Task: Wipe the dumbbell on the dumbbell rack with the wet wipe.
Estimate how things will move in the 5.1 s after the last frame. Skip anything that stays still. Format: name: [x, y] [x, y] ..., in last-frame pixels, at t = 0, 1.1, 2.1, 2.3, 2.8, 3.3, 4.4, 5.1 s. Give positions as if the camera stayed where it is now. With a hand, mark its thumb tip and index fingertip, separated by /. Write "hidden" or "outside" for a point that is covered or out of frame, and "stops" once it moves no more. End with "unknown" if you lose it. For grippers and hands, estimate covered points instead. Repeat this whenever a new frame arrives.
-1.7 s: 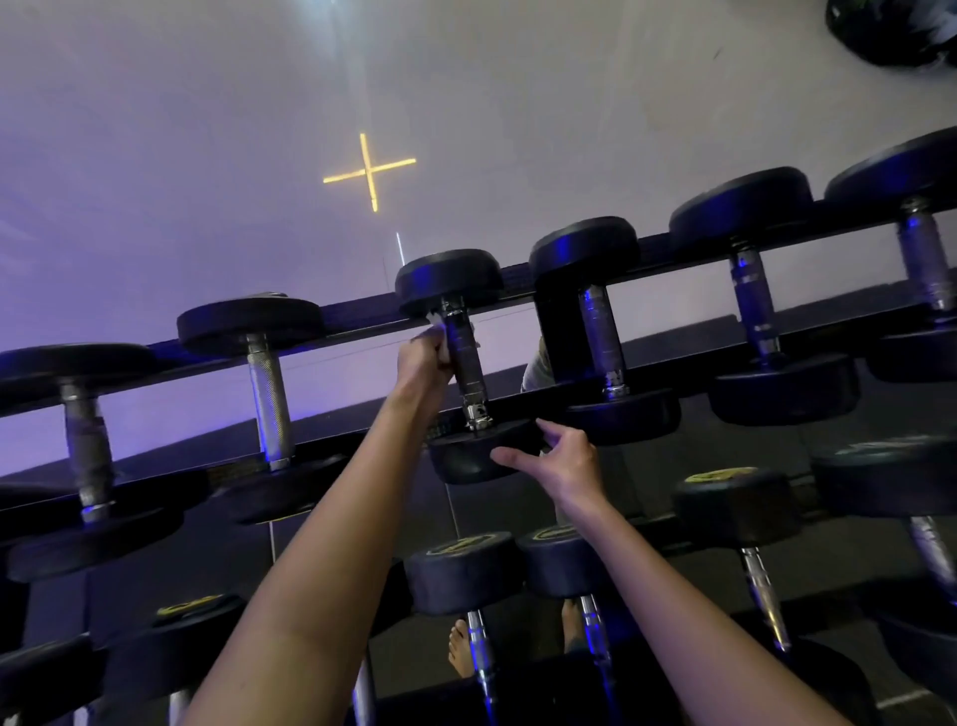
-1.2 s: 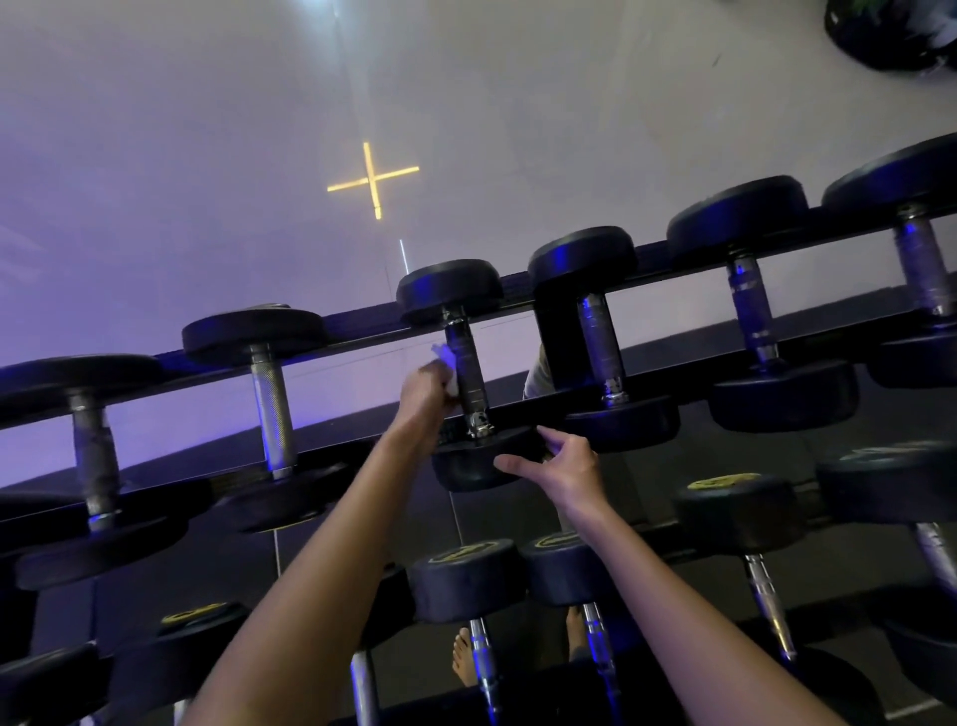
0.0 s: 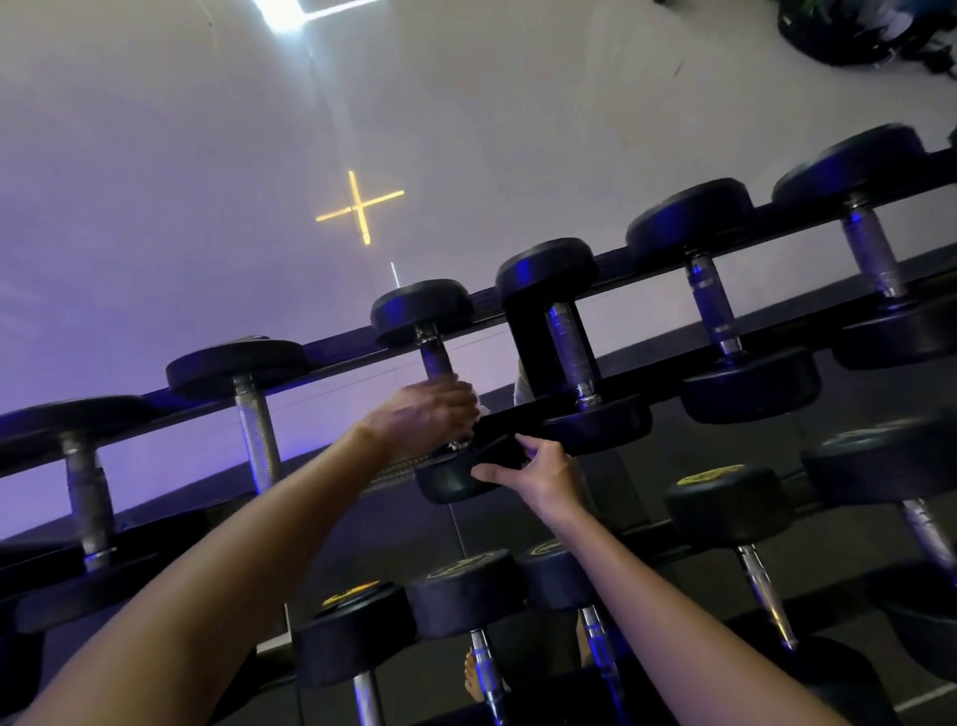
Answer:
white wet wipe: [474, 410] [560, 394] hidden hidden [561, 390] [559, 393] [530, 311] [578, 293]
left hand: [475, 429]/[476, 420] [553, 402]/[555, 397] [604, 383]/[601, 384] [611, 370]/[614, 371] [564, 392]/[558, 388] [565, 397]/[558, 393] [540, 315]/[537, 311] [572, 332]/[576, 316]
right hand: [471, 465]/[515, 430] [584, 440]/[584, 459] [615, 414]/[636, 406] [615, 415]/[639, 407] [615, 417]/[642, 403] [615, 417]/[642, 392] stops

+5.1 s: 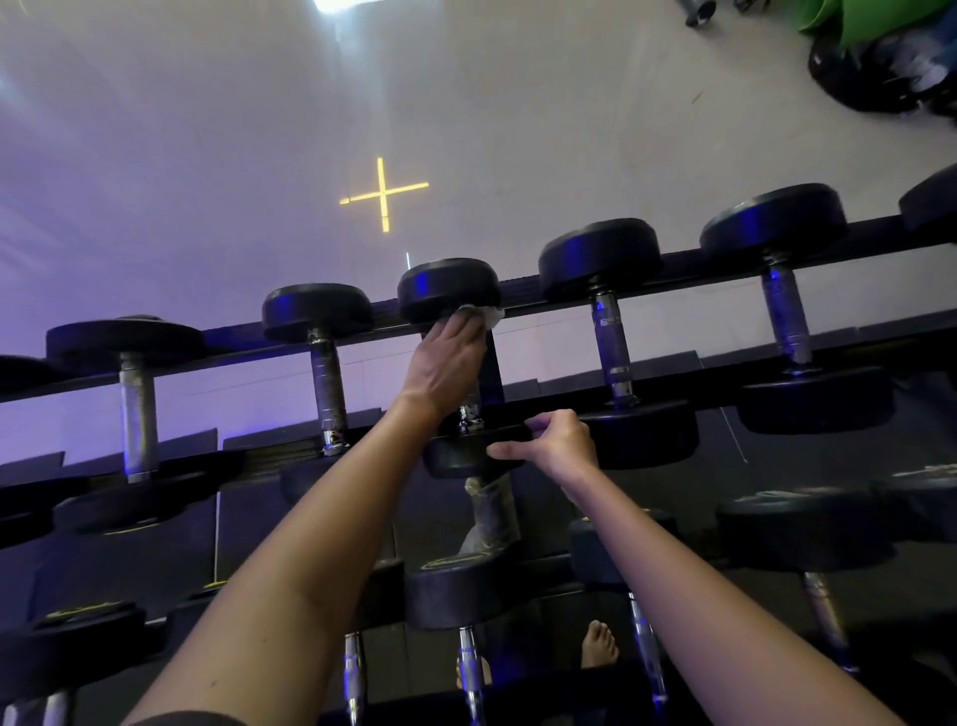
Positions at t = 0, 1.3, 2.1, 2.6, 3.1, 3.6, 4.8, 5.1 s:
white wet wipe: [484, 314] [475, 325] [459, 365] [448, 336] [451, 329] [460, 339] [476, 367] [483, 342]
left hand: [474, 353]/[479, 338] [464, 339]/[468, 334] [459, 382]/[460, 374] [452, 335]/[459, 329] [454, 324]/[452, 330] [463, 362]/[461, 363] [469, 398]/[472, 389] [474, 372]/[479, 362]
right hand: [485, 447]/[528, 424] [484, 447]/[526, 424] [498, 448]/[532, 421] [521, 444]/[541, 422] [519, 443]/[545, 418] [499, 451]/[518, 431] [489, 453]/[512, 437] [490, 443]/[529, 432]

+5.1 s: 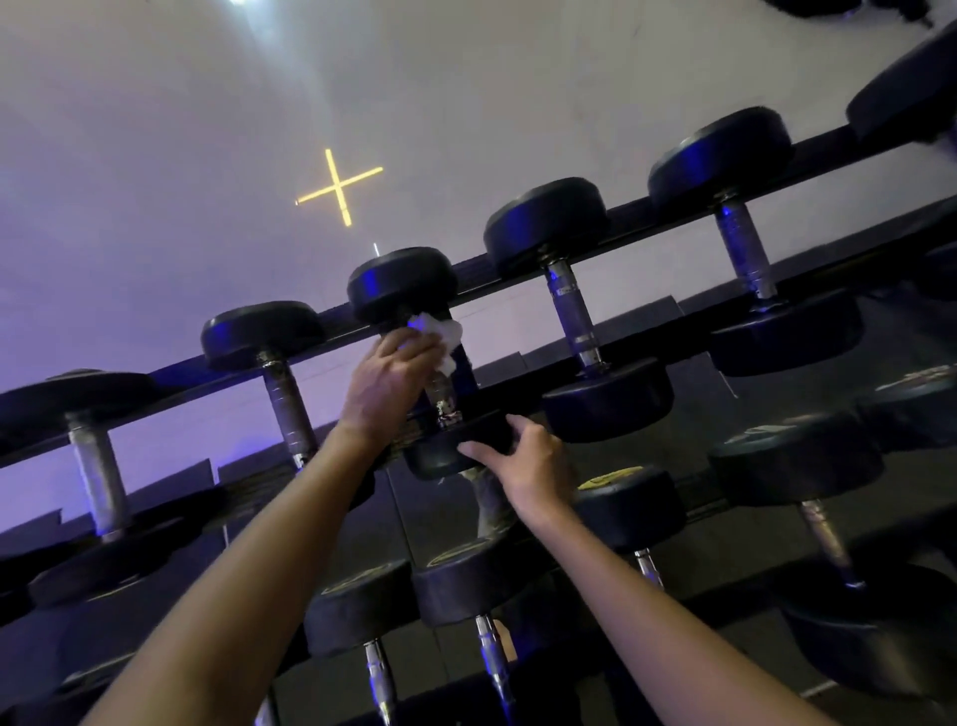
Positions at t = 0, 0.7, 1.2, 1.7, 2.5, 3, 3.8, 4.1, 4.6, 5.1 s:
white wet wipe: [440, 335] [414, 365] [413, 338] [398, 327] [431, 398] [513, 377] [590, 342] [603, 341] [605, 351] [550, 368]
left hand: [435, 368]/[440, 356] [409, 362]/[410, 351] [423, 334]/[419, 345] [406, 330]/[417, 338] [438, 410]/[431, 407] [515, 380]/[506, 366] [598, 360]/[592, 357] [597, 362]/[605, 363] [608, 362]/[605, 365] [559, 365]/[543, 358]
right hand: [462, 439]/[502, 418] [460, 444]/[503, 414] [468, 443]/[506, 413] [469, 443]/[508, 411] [469, 443]/[503, 421] [552, 418]/[559, 439] [631, 393]/[648, 382] [626, 397]/[650, 389] [627, 401]/[648, 378] [627, 399]/[653, 364]

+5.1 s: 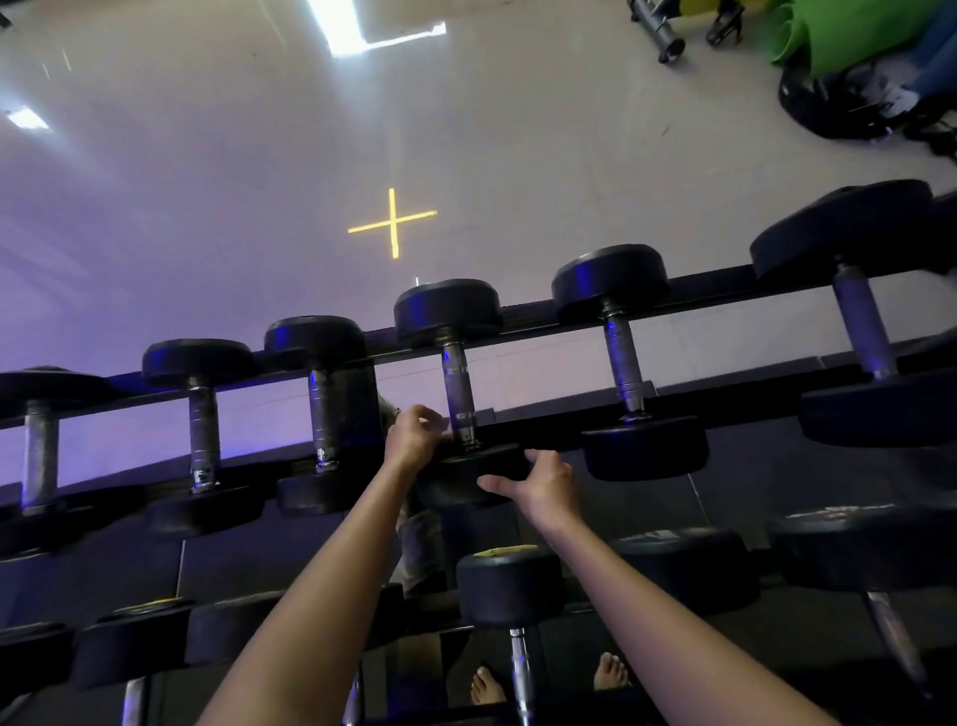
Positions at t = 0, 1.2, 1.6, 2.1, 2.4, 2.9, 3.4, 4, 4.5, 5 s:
white wet wipe: [444, 434] [438, 351] [441, 345] [472, 336] [447, 343] [461, 408] [466, 369] [478, 361] [479, 392] [461, 396]
left hand: [451, 433]/[441, 424] [441, 359]/[440, 354] [444, 355]/[445, 348] [471, 381]/[476, 371] [441, 349]/[441, 346] [461, 420]/[459, 412] [462, 381]/[465, 380] [474, 379]/[476, 382] [476, 408]/[475, 407] [464, 409]/[456, 405]

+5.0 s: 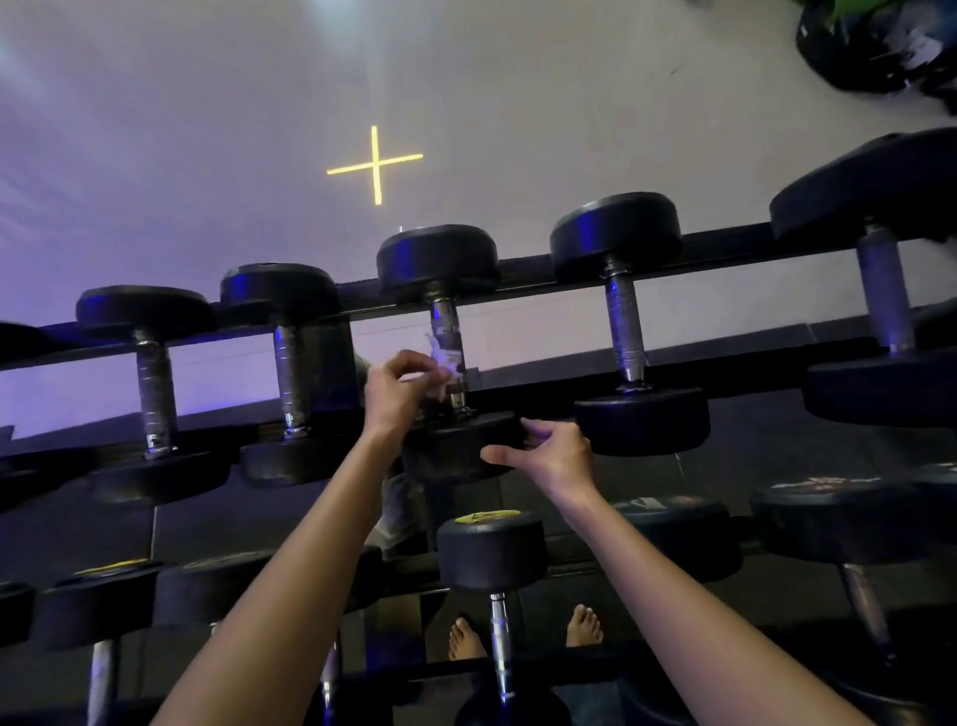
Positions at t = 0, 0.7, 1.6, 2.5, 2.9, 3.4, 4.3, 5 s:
white wet wipe: [444, 364] [441, 361] [444, 345] [471, 325] [474, 360] [474, 338] [434, 358] [439, 346]
left hand: [447, 378]/[439, 373] [438, 355]/[453, 363] [446, 351]/[436, 350] [466, 363]/[466, 357] [471, 397]/[474, 391] [435, 362]/[467, 348] [430, 357]/[439, 346] [433, 359]/[434, 356]

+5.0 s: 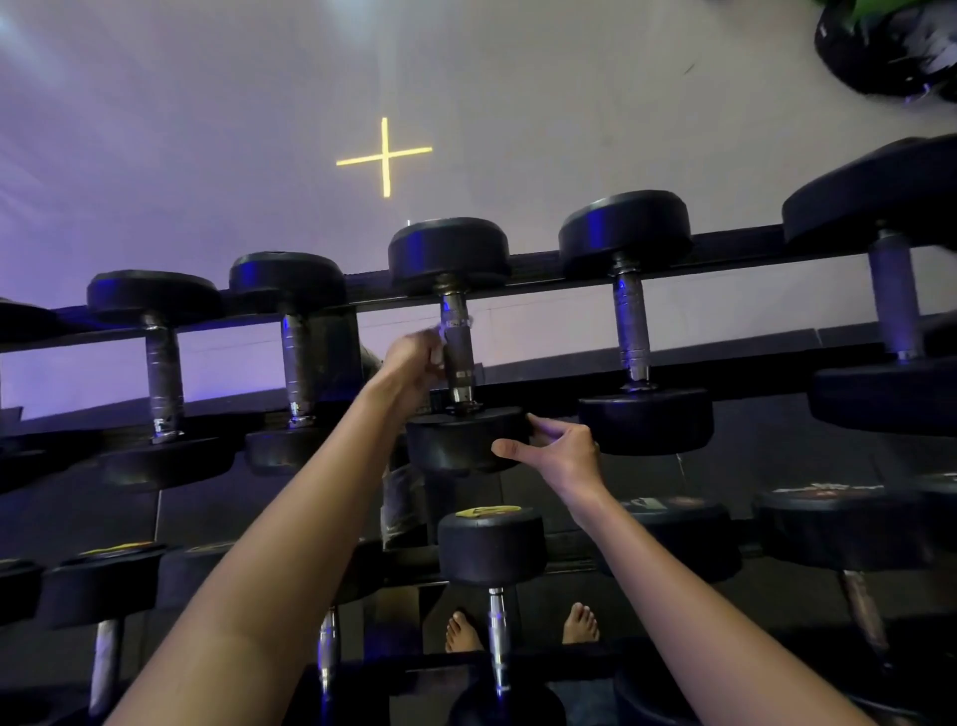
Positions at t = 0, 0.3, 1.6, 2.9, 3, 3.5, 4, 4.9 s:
white wet wipe: [444, 338] [438, 316] [665, 347] [632, 368] [615, 367] [606, 372] [639, 273] [635, 269]
left hand: [438, 351]/[439, 348] [435, 338]/[445, 325] [670, 350]/[667, 337] [636, 380]/[629, 379] [621, 380]/[614, 373] [611, 380]/[600, 365] [638, 292]/[647, 286] [646, 290]/[647, 287]
right hand: [493, 445]/[527, 415] [493, 445]/[527, 415] [703, 378]/[692, 380] [674, 416]/[688, 389] stops

